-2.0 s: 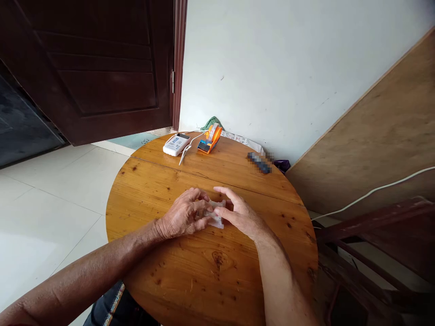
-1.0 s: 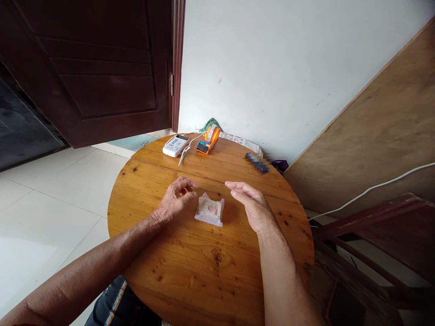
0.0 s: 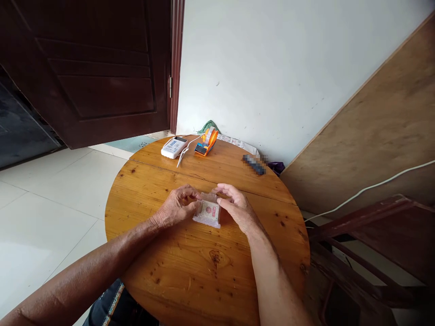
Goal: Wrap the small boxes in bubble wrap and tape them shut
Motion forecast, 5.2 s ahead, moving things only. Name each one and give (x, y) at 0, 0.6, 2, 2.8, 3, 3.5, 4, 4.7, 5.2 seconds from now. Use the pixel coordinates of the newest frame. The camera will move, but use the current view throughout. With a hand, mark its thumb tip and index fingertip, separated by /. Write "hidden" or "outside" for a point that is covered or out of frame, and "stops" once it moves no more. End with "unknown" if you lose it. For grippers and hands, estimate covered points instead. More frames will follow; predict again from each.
left hand: (200, 202)/(201, 201) (209, 220)/(210, 208) (208, 218)/(211, 211) (210, 219)/(210, 214) (210, 219)/(210, 214) (206, 219)/(211, 214) (207, 218)/(211, 216) (192, 190)/(193, 192) (198, 204)/(201, 188)
right hand: (219, 198)/(217, 187) (216, 189)/(215, 192) (216, 199)/(213, 194) (211, 211)/(207, 196) (211, 213)/(207, 196) (214, 208)/(210, 194) (211, 206)/(208, 195) (217, 216)/(210, 210) (215, 199)/(215, 203)

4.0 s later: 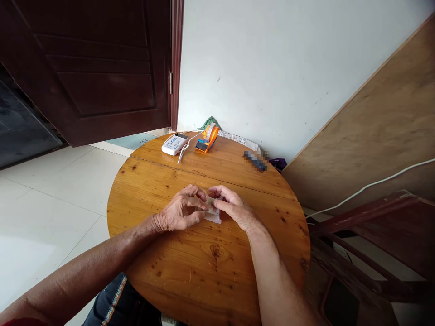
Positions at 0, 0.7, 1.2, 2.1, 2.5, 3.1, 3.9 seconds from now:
pinkish bubble wrap sheet: (212, 210) (208, 207) (208, 206) (205, 219) (200, 209) (211, 201) (211, 192)
small cream box with red logo: hidden (209, 206) (209, 205) (204, 217) (201, 223) (204, 219) (207, 205)
left hand: (206, 213)/(211, 211) (192, 186)/(193, 188) (198, 199)/(201, 183) (207, 201)/(207, 207) (202, 202)/(207, 191) (198, 190)/(199, 173) (186, 186)/(185, 175)
right hand: (211, 202)/(208, 191) (217, 212)/(210, 206) (215, 194)/(215, 199) (231, 180)/(230, 178) (222, 186)/(226, 180) (229, 180)/(225, 190) (233, 192)/(233, 188)

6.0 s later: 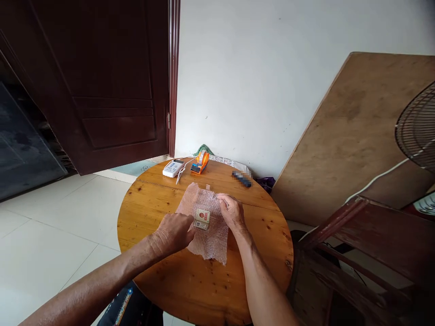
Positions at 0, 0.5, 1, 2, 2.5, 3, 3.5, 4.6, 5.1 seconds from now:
pinkish bubble wrap sheet: (205, 223) (205, 223) (204, 224) (202, 219) (201, 221) (199, 220) (195, 220) (203, 221) (199, 222)
small cream box with red logo: (202, 218) (202, 216) (255, 219) (257, 218) (257, 218) (240, 208) (202, 207) (204, 215) (204, 215)
right hand: (222, 201)/(214, 199) (209, 226)/(203, 213) (257, 221)/(262, 207) (212, 220)/(215, 210) (229, 214)/(228, 206) (240, 213)/(245, 199) (201, 209)/(203, 199) (206, 223)/(207, 205) (208, 222)/(207, 205)

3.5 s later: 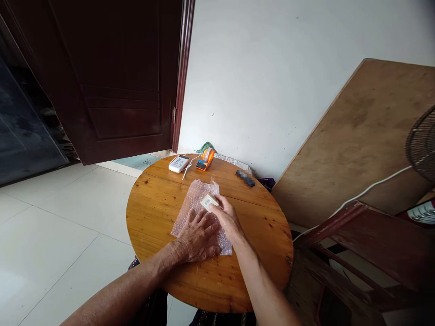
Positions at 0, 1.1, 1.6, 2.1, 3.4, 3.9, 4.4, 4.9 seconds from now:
pinkish bubble wrap sheet: (201, 216) (209, 217) (204, 218) (204, 218) (212, 203) (212, 206) (211, 203) (209, 202)
small cream box with red logo: (209, 203) (210, 210) (210, 211) (209, 211) (214, 210) (213, 213) hidden hidden
left hand: (221, 253)/(220, 224) (198, 225)/(198, 210) unknown
right hand: (208, 205)/(209, 196) (212, 219)/(213, 202) (214, 218)/(212, 202) (213, 218)/(212, 201) (222, 210)/(221, 212) (222, 208)/(224, 214) (217, 212)/(214, 210) (204, 217)/(204, 208)

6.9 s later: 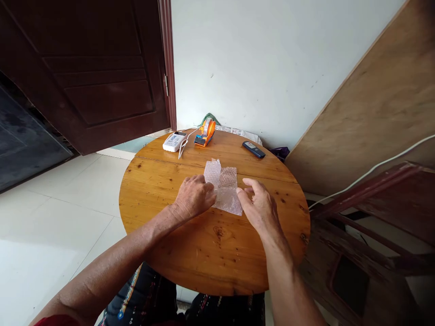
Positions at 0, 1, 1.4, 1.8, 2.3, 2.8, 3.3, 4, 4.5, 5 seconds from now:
pinkish bubble wrap sheet: (224, 187) (219, 183) (215, 183) (216, 177) (216, 185) (217, 183) (217, 182) (216, 191) (212, 205) (211, 195)
left hand: (213, 194)/(210, 196) (216, 195)/(214, 195) (217, 197)/(217, 192) (214, 195)/(215, 185) (212, 198)/(216, 183) (213, 199)/(224, 187) (212, 199)/(221, 191) (213, 197)/(208, 174) (205, 210)/(218, 193) (209, 193)/(206, 197)
right hand: (239, 190)/(239, 182) (221, 188)/(226, 174) (221, 188)/(219, 180) (216, 202)/(208, 177) (226, 179)/(230, 176) (217, 177)/(221, 178) (216, 173)/(216, 173) (217, 188)/(211, 186) (220, 210)/(207, 198) (210, 194)/(209, 193)

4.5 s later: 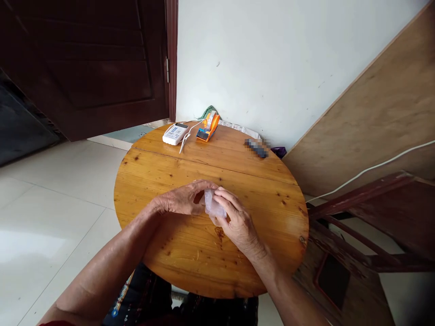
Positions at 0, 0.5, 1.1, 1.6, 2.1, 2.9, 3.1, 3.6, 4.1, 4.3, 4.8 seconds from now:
pinkish bubble wrap sheet: (215, 204) (214, 194) (214, 188) (213, 189) stops
left hand: (208, 209)/(221, 192) (213, 191)/(208, 195) (213, 190)/(206, 169) (217, 191)/(208, 166) (216, 192)/(208, 166) (214, 182)/(210, 168) (213, 183)/(211, 169) (209, 185)/(209, 169) (215, 189)/(210, 167) stops
right hand: (222, 209)/(210, 197) (214, 193)/(212, 191) (213, 191)/(212, 175) (219, 183)/(216, 172) (216, 173)/(218, 166) (216, 181)/(213, 168) (216, 183)/(211, 170) (219, 186)/(209, 178) (223, 179)/(219, 167) (217, 184)/(209, 174) (217, 185)/(208, 175)

